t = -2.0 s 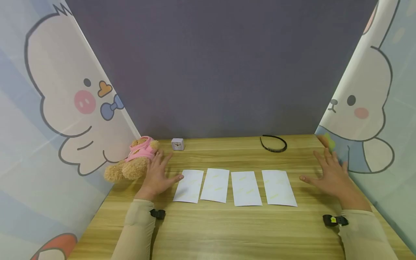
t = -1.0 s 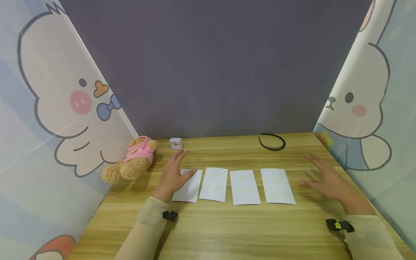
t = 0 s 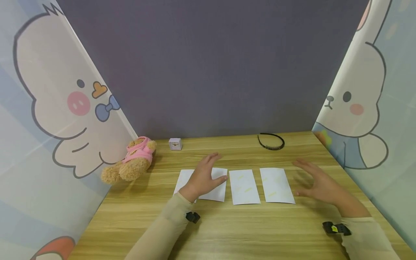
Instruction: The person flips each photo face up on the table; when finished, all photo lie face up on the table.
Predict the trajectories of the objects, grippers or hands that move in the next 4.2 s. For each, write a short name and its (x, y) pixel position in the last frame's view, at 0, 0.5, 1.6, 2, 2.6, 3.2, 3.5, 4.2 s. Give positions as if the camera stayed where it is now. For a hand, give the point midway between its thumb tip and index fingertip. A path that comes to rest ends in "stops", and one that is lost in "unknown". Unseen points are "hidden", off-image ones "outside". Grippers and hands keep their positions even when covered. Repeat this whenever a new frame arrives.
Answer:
left hand: (225, 168) (239, 174) (259, 187) (263, 191) (268, 194) (272, 197) (273, 199) (274, 202)
right hand: (297, 181) (294, 186) (290, 193) (289, 195) (288, 197) stops

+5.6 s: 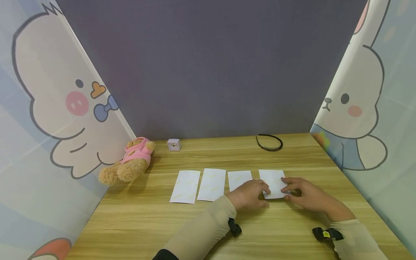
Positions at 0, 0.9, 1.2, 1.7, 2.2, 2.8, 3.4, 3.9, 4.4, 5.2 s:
photo of red autumn scene with white back: (274, 184) (274, 181) (275, 179) (279, 180) (281, 178) (280, 177) (279, 170) (279, 166) stops
left hand: (272, 204) (272, 191) (272, 188) (273, 183) (272, 177) (271, 174) (270, 178) (269, 183) (269, 185) (266, 181)
right hand: (286, 199) (288, 194) (290, 192) (293, 189) (295, 189) (296, 186) (295, 179) stops

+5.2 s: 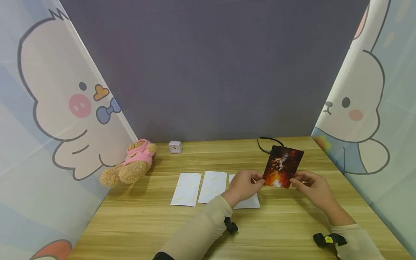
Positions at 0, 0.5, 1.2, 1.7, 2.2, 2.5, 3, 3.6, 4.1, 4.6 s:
photo of red autumn scene with white back: (282, 168) (281, 167) (280, 177) (282, 182) (280, 182) (280, 182) (282, 174) (281, 172) (279, 174) (276, 177)
left hand: (268, 184) (262, 178) (261, 175) (263, 175) (263, 172) (263, 173) (263, 176) (263, 175) (261, 172) (261, 172)
right hand: (297, 181) (302, 175) (303, 176) (301, 181) (303, 183) (306, 185) (302, 182) (300, 182) (300, 180) (297, 182)

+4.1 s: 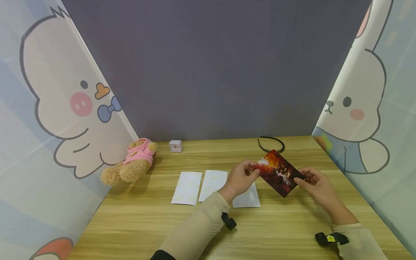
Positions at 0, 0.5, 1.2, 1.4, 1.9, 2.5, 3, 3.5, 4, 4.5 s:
left hand: (261, 171) (261, 171) (262, 171) (261, 172) (263, 174) (268, 177) (269, 179) (268, 173) stops

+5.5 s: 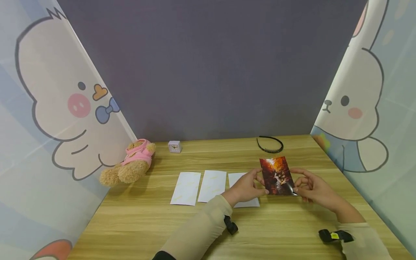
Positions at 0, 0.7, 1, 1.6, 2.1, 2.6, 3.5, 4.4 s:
photo of red autumn scene with white back: (278, 176) (277, 183) stops
left hand: (269, 182) (269, 190) (269, 191) (271, 201) (270, 204) (271, 198) (264, 190) (241, 194)
right hand: (296, 182) (295, 189) (296, 191) (296, 194) (295, 196) (295, 196) (293, 189) (272, 194)

